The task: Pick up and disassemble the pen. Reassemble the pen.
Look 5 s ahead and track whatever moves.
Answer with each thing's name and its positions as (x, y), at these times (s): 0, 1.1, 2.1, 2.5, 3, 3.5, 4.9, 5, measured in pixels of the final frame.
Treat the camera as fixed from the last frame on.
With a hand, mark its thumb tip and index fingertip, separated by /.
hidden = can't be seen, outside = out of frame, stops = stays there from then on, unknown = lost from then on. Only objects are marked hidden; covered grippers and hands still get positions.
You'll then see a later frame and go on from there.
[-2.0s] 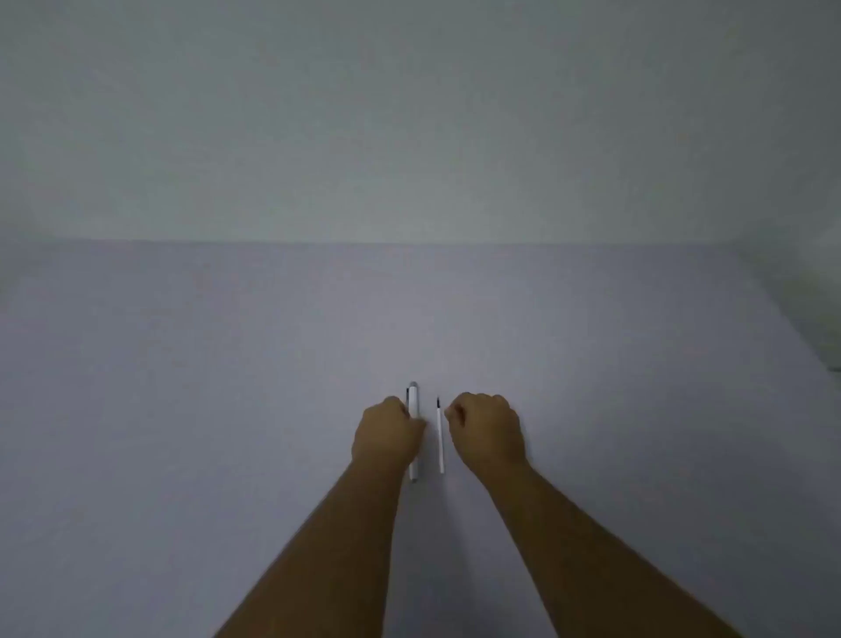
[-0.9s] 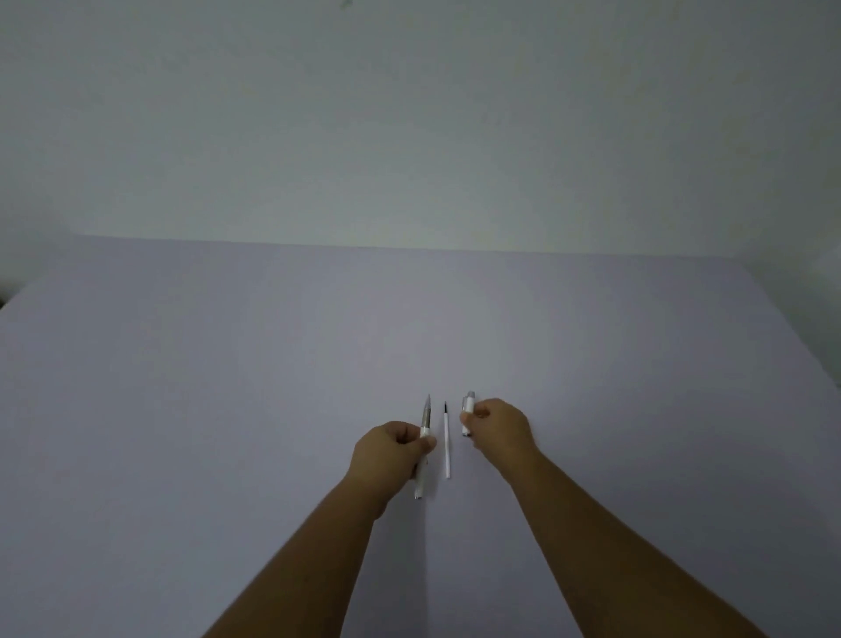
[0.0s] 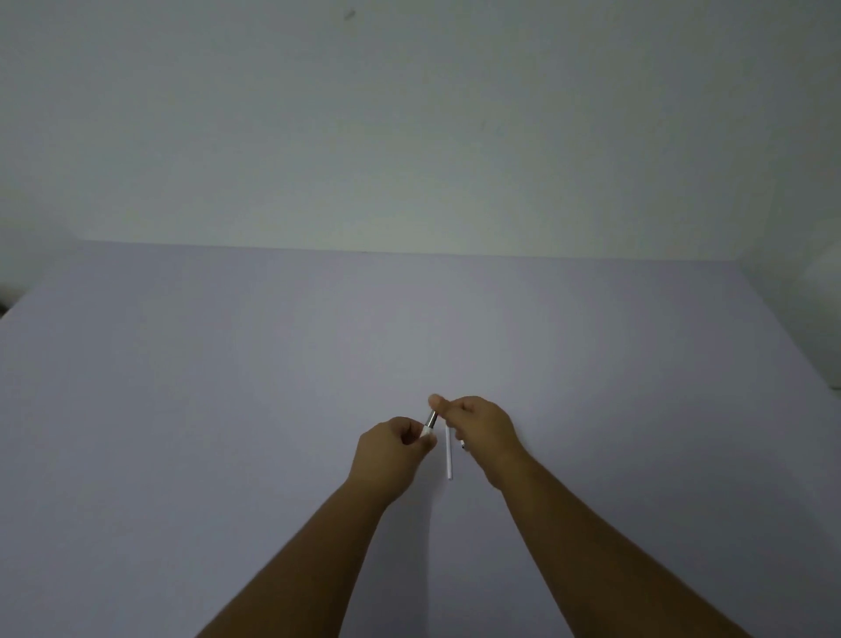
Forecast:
white pen barrel: (420, 439) (418, 441) (415, 446) (416, 444) (417, 442) (419, 428) (440, 460) (437, 466)
silver pen grip section: (432, 417) (442, 429) (440, 434) (450, 426) (454, 423) (452, 392) (474, 435) (474, 435)
translucent ink refill: hidden hidden hidden hidden hidden (433, 414) (457, 401) (486, 383)
left hand: (430, 430)/(426, 437) (428, 435)/(429, 445) (425, 441)/(421, 458) (426, 440)/(425, 453) (427, 439)/(426, 452) (422, 423)/(431, 418) (451, 425)/(454, 420) (448, 429)/(451, 426)
right hand: (432, 395)/(445, 422) (433, 416)/(438, 426) (435, 422)/(440, 432) (439, 432)/(435, 419) (439, 429)/(438, 425) (444, 398)/(440, 383) (456, 393)/(454, 397) (484, 377)/(479, 383)

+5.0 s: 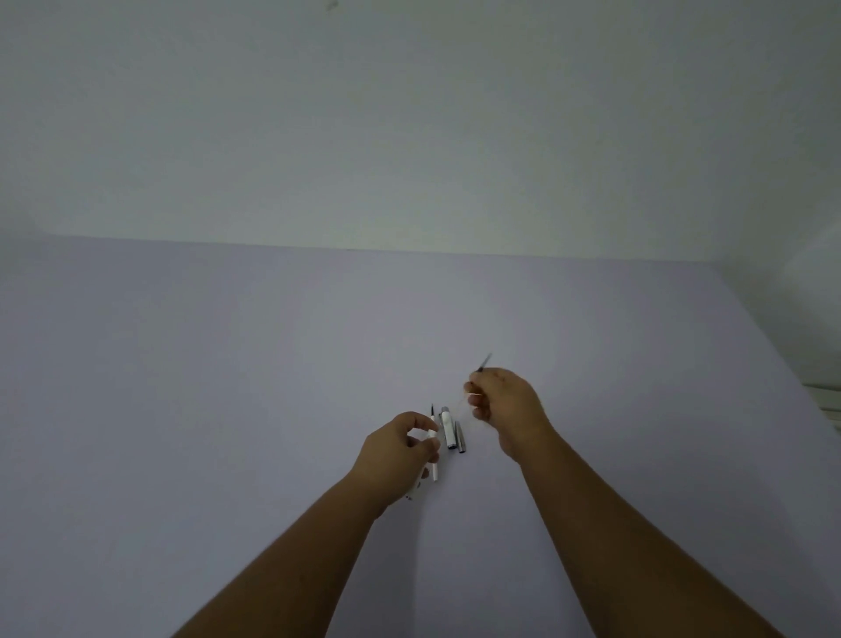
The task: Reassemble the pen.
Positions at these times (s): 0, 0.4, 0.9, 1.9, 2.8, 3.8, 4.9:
white pen barrel: (423, 470) (408, 460) (403, 456) (390, 447) (415, 438) (414, 435) (431, 435)
silver pen grip section: (460, 437) (460, 437) (460, 437) hidden hidden (458, 432) (458, 413)
white ink refill: (434, 443) (434, 443) (434, 443) (432, 403) (445, 404) (428, 416) hidden
translucent ink refill: (473, 384) (486, 439) (475, 444) hidden hidden (522, 498) (522, 498)
left hand: (435, 432)/(438, 428) (419, 442)/(416, 430) (412, 445)/(411, 435) (398, 450)/(397, 441) (424, 439)/(425, 434) (423, 438)/(423, 432) (438, 437)/(441, 434)
right hand: (470, 378)/(466, 384) (479, 424)/(486, 433) (475, 417)/(483, 425) (423, 411)/(419, 419) (430, 414)/(424, 411) (472, 438)/(470, 434) (446, 418)/(446, 413)

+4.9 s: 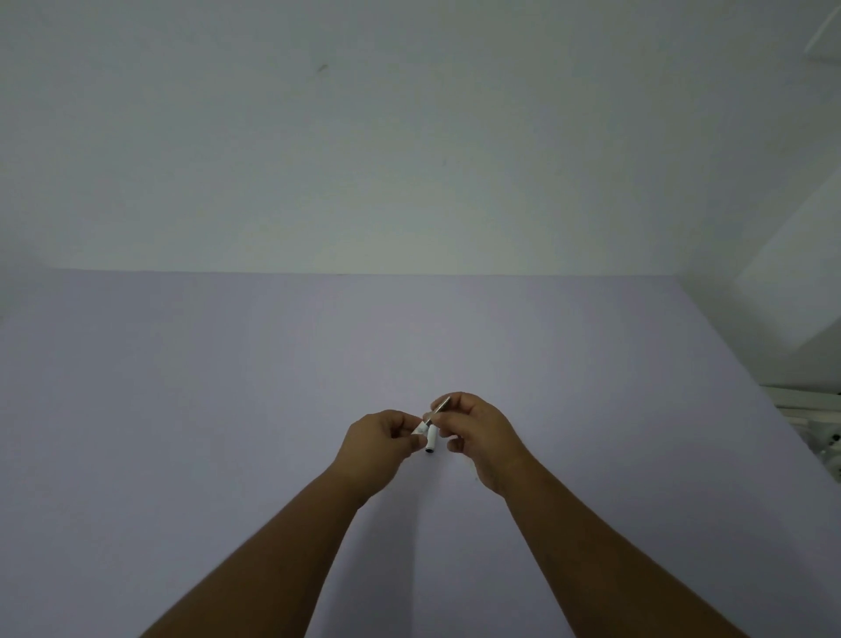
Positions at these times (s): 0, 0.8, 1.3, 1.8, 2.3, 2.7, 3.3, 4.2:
white pen barrel: (417, 433) (424, 424) (430, 420) (426, 415) (430, 414) (430, 418) (431, 417) (381, 448)
silver pen grip section: (439, 409) (451, 403) (452, 403) (448, 396) (452, 393) (451, 400) (446, 403) (387, 403)
left hand: (423, 434)/(426, 432) (429, 424)/(430, 425) (434, 422)/(434, 422) (432, 416)/(430, 416) (437, 417)/(435, 417) (438, 421)/(436, 421) (436, 421)/(434, 421) (392, 430)/(397, 425)
right hand: (429, 417)/(429, 412) (435, 394)/(434, 407) (436, 388)/(444, 412) (434, 388)/(439, 405) (438, 390)/(435, 391) (435, 392)/(442, 406) (436, 388)/(439, 406) (424, 421)/(435, 421)

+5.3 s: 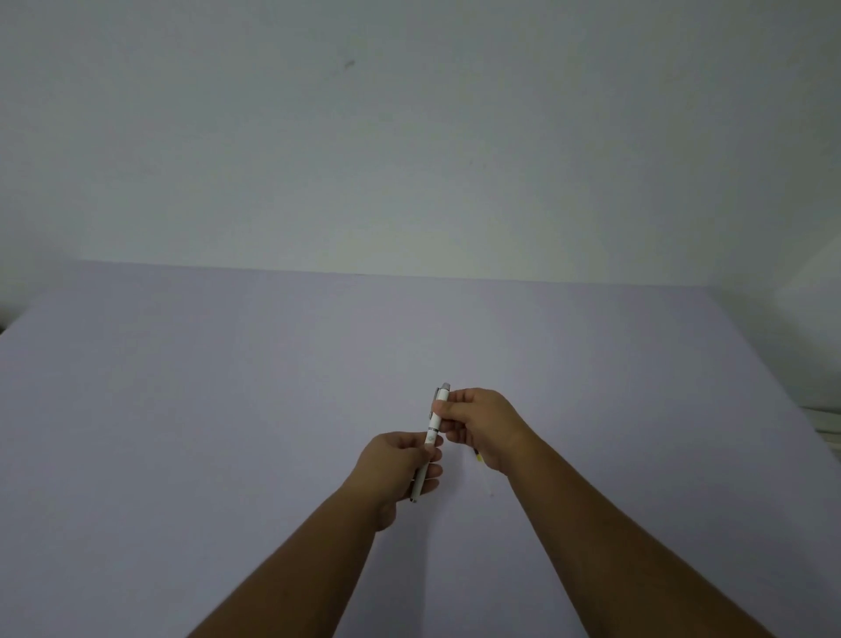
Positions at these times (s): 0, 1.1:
white pen barrel: (423, 467) (443, 479)
white pen cap with clip: (439, 406) (444, 430)
left hand: (426, 445)/(441, 444) (443, 454)/(439, 450)
right hand: (433, 405)/(432, 409) (480, 463)/(473, 457)

